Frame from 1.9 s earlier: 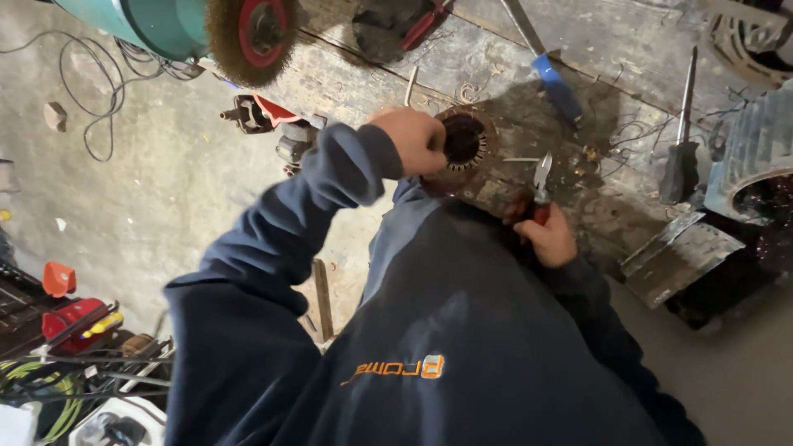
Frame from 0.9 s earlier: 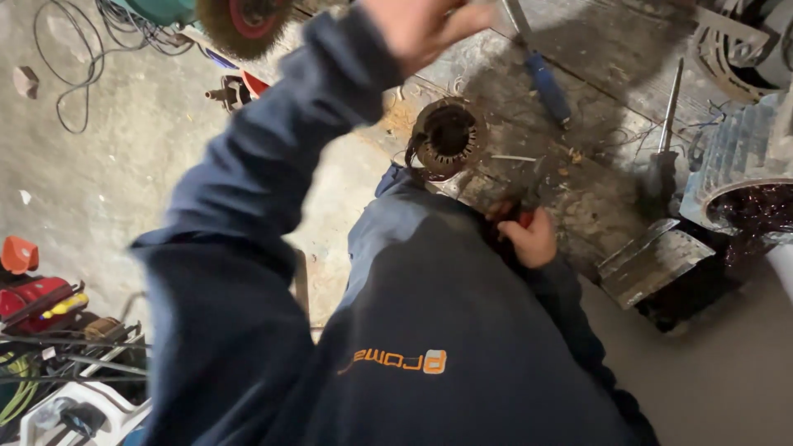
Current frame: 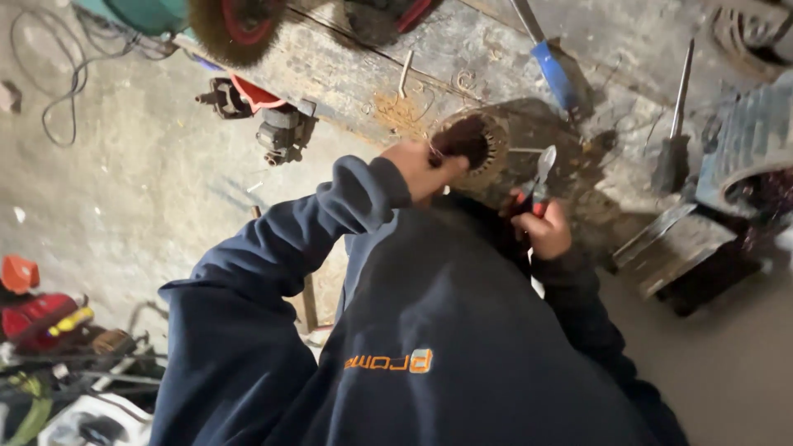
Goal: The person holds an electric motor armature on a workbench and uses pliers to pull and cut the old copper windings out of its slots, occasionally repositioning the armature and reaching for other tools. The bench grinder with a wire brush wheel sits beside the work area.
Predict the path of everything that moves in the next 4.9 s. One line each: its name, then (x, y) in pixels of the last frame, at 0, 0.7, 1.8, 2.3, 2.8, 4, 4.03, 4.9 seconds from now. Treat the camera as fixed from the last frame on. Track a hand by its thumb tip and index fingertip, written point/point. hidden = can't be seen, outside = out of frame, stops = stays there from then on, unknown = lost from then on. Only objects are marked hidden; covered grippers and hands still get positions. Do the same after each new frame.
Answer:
small slotted motor stator core: (472, 145) (481, 134) (479, 153) (478, 142) (490, 145) (495, 138) (494, 137) (487, 119)
red and black pliers: (540, 188) (518, 223) (572, 211) (538, 193) (578, 199) (550, 196) (556, 198) (540, 196)
copper winding bundle: (451, 144) (554, 105) (557, 114) (545, 92) (540, 96) (538, 85) (538, 86) (522, 73)
left hand: (462, 163)/(440, 178) (553, 160)/(618, 147) (588, 198)/(579, 177) (616, 171)/(597, 152) (626, 160)/(607, 149) (638, 144)/(603, 129) (640, 144)/(605, 129) (625, 117)/(599, 115)
right hand: (520, 220)/(513, 203) (487, 236)/(511, 213) (524, 216)/(550, 205) (489, 213)/(499, 184) (536, 207)/(581, 185) (506, 216)/(517, 195) (512, 216)/(537, 191) (518, 211)/(543, 196)

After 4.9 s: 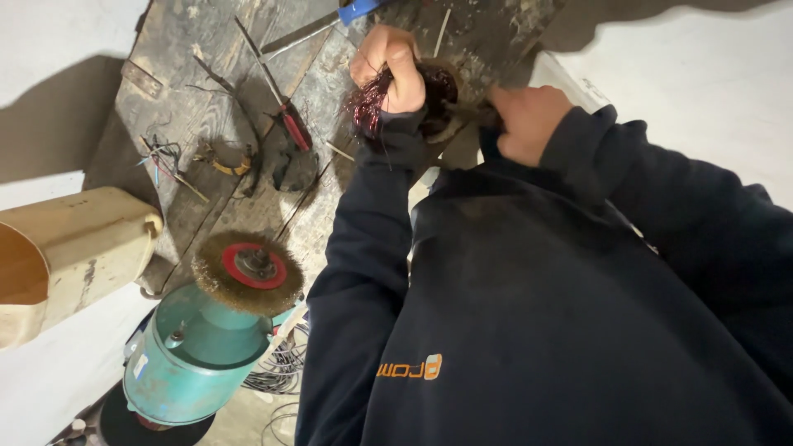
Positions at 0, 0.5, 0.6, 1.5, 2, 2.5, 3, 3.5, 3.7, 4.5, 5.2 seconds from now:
small slotted motor stator core: (437, 99) (451, 102) (393, 165) (393, 165) (393, 165) (393, 165) (393, 165) (393, 165) (393, 165) (393, 165) hidden
red and black pliers: (483, 115) (484, 118) (482, 121) (472, 28) stops
copper winding bundle: (372, 102) (386, 135) (354, 137) (339, 101) (373, 170) (389, 181) (450, 111) (404, 199) (402, 209) (420, 191) (506, 130)
white insulation strip: hidden hidden hidden (440, 140) (442, 63) (317, 170) stops
left hand: (403, 46)/(411, 51) (438, 76)/(435, 84) (387, 71)/(411, 80) (221, 109)/(292, 82) (233, 144)/(285, 130) (368, 200)/(425, 122) (468, 245)/(431, 200) (391, 254)/(361, 165) (460, 225)/(380, 166) (414, 195)/(409, 190) (476, 123)/(472, 106)
right hand: (505, 129)/(501, 94) (501, 136)/(489, 94) (498, 148)/(478, 98) (416, 118)/(400, 130) (457, 32)/(448, 31) (441, 196)/(409, 147) (452, 121)/(454, 116) (412, 195)/(403, 177) (409, 188)/(388, 170) (422, 216)/(437, 193) (510, 152)/(512, 127)

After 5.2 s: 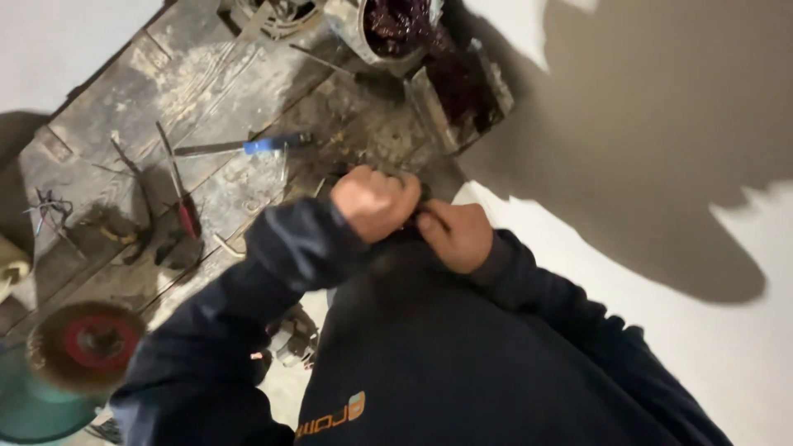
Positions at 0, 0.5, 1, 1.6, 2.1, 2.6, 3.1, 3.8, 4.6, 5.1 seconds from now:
small slotted motor stator core: hidden hidden (272, 275) (274, 261) (269, 277) (270, 275) (273, 269) (271, 269) (260, 285) (260, 270)
red and black pliers: (414, 131) (414, 131) (414, 131) (414, 131) (414, 131) (307, 229) (321, 253) (297, 273) (297, 294) (306, 292)
copper winding bundle: (416, 213) (412, 146) hidden hidden hidden hidden hidden hidden hidden hidden
copper winding bundle: (292, 257) (292, 257) (292, 257) (286, 267) (286, 279) (287, 280) (290, 275) (297, 274) (295, 284) (300, 270)
left hand: (398, 200)/(398, 187) (308, 222)/(281, 186) (243, 321)/(220, 296) (256, 305)/(238, 243) (268, 312)/(219, 268) (255, 302)/(251, 283) (254, 284)/(251, 279) (243, 284)/(251, 281) (228, 296)/(226, 292) (240, 272)/(242, 275)
right hand: (415, 232)/(418, 216) (433, 164)/(438, 145) (434, 166)/(435, 163) (270, 299)/(267, 230) (260, 265)/(248, 239) (330, 242)/(330, 206) (344, 279)/(343, 256) (327, 263)/(297, 241) (339, 309)/(311, 289) (341, 299)/(327, 289)

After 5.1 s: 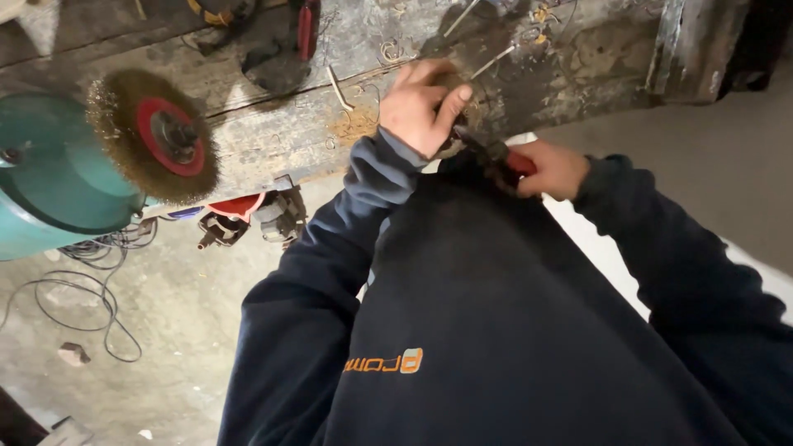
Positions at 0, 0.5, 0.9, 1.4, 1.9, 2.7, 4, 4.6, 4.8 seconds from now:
small slotted motor stator core: (451, 105) (453, 115) (445, 115) (441, 115) (443, 112) (461, 110) (470, 113) (487, 111) (472, 115)
red and black pliers: (501, 157) (504, 149) (486, 155) (486, 149) (541, 115) (521, 50) (513, 82) stops
copper winding bundle: (456, 128) (456, 125) (446, 121) (444, 118) (436, 114) (451, 130) (462, 101) (491, 121) (488, 131)
left hand: (469, 96)/(454, 101) (457, 90)/(448, 100) (439, 84)/(434, 88) (465, 94)/(445, 92) (444, 134)/(446, 105) (464, 148)/(420, 90) (468, 104)/(466, 77) (515, 99)/(499, 40) (510, 163)/(497, 97)
right hand: (520, 184)/(508, 165) (520, 167)/(518, 116) (503, 195)/(478, 178) (501, 173)/(498, 148) (531, 158)/(527, 134) (513, 93)/(497, 60) (494, 110)/(512, 69) stops

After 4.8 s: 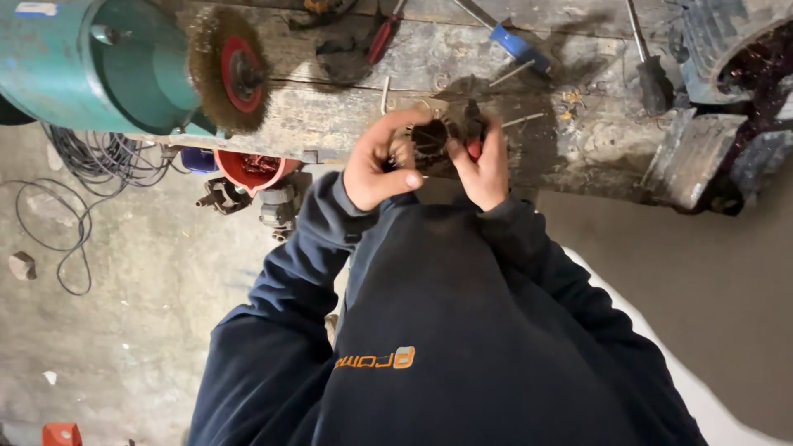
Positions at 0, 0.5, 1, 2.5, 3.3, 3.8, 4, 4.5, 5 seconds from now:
small slotted motor stator core: (430, 141) (439, 157) (416, 125) (438, 119) (440, 128) (439, 122) (441, 120) (446, 133) (460, 140)
red and black pliers: (472, 128) (461, 118) (480, 189) (477, 145) (457, 165) (459, 158) (458, 156) (452, 169) (488, 170)
copper winding bundle: (415, 151) (415, 150) (424, 58) (456, 52) (441, 74) (415, 86) (416, 83) (411, 102) (422, 132)
left hand: (425, 184)/(431, 126) (408, 189)/(448, 109) (457, 112)/(448, 104) (461, 109)/(463, 103) (461, 107)/(456, 97) (441, 93)/(453, 90) (446, 99)/(449, 87) (455, 110)/(462, 102) (501, 140)/(496, 121)
right hand: (451, 142)/(473, 114) (438, 128)/(448, 98) (463, 207)/(481, 178) (460, 179)/(484, 130) (450, 195)/(462, 150) (459, 180)/(475, 141) (450, 189)/(466, 140) (454, 194)/(463, 159) (466, 185)/(500, 150)

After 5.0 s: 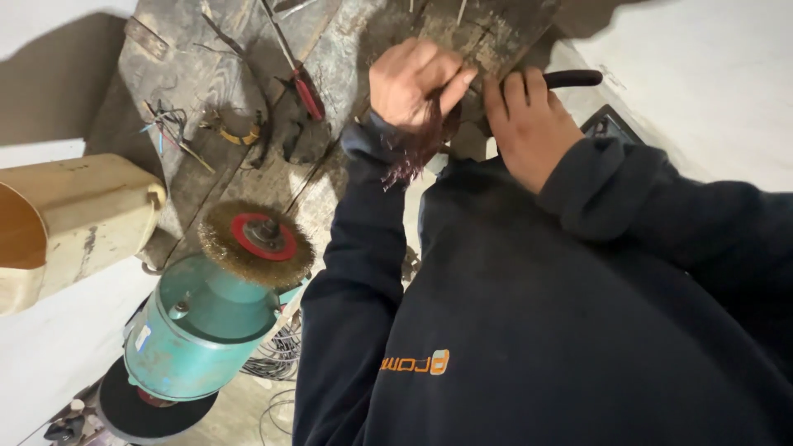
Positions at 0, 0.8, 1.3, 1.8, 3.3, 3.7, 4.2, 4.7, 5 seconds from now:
small slotted motor stator core: (449, 114) (422, 137) (407, 150) stops
red and black pliers: (508, 89) (549, 92) (572, 93) (480, 10) (320, 282) stops
copper winding bundle: (418, 146) (488, 162) (346, 195) (398, 349) (449, 215) (401, 211) (439, 226) (479, 205) (470, 186)
left hand: (475, 73)/(455, 66) (498, 89)/(485, 81) (364, 124)/(383, 125) (436, 275)/(427, 261) (470, 230)/(442, 216) (427, 204)/(398, 186) (464, 232)/(431, 211) (485, 234)/(450, 208) (482, 215)/(456, 196)
right hand: (503, 124)/(492, 70) (524, 125)/(515, 87) (570, 137)/(537, 79) (486, 72)/(464, 36) (465, 215)/(441, 180) (473, 244)/(437, 217) (457, 236)/(411, 186) (500, 187)/(480, 189) (480, 185)/(478, 174)

